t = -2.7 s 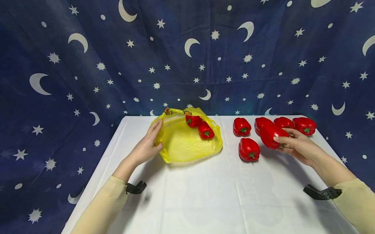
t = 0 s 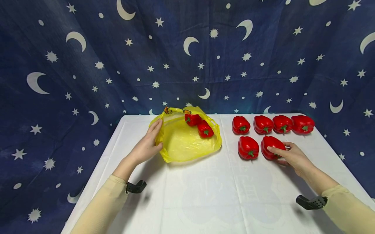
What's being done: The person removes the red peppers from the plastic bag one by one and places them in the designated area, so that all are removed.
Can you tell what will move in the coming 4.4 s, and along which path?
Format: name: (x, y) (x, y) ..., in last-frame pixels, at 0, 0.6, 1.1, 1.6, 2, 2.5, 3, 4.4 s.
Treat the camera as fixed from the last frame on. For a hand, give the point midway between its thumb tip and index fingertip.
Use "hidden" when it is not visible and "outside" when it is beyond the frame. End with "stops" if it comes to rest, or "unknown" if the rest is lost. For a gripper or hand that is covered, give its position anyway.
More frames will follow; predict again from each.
red bell pepper: (205, 130) (205, 130) (205, 130) (205, 130) (205, 130) (202, 128) (205, 125) (195, 133)
right hand: (281, 146) (295, 134) (269, 123) (224, 127) (208, 129) (202, 128) (201, 131) (195, 129)

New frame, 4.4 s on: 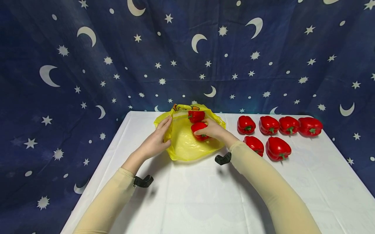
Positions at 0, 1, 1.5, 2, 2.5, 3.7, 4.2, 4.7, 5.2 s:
red bell pepper: (200, 131) (199, 131) (205, 129) (231, 124) (261, 125) (306, 142) (305, 147) stops
right hand: (200, 127) (199, 128) (207, 126) (233, 121) (266, 120) (311, 142) (313, 146) stops

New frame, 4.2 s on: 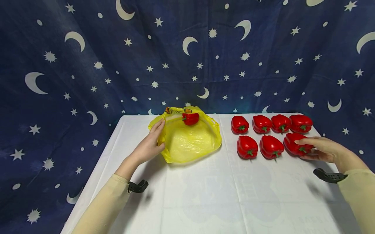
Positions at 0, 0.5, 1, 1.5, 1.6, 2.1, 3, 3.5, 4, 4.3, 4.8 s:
right hand: (304, 143) (302, 144) (304, 144) (304, 143) (304, 142) (309, 137) (234, 130) (197, 127) (188, 121) stops

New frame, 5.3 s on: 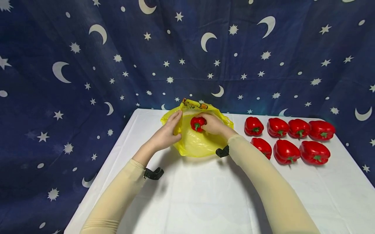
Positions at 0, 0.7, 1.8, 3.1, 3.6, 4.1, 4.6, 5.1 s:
red bell pepper: (199, 124) (200, 129) (197, 131) (197, 131) (199, 133) (212, 131) (253, 129) (318, 132)
right hand: (200, 122) (203, 123) (198, 127) (197, 131) (200, 132) (215, 130) (259, 128) (325, 131)

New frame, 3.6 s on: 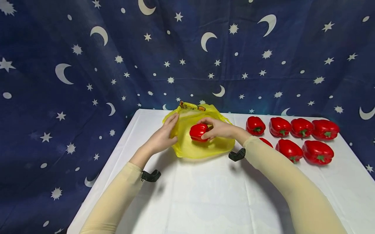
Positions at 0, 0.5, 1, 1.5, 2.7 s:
red bell pepper: (199, 133) (212, 131) (254, 129) (320, 132) hidden
right hand: (201, 131) (216, 130) (259, 128) (327, 130) unknown

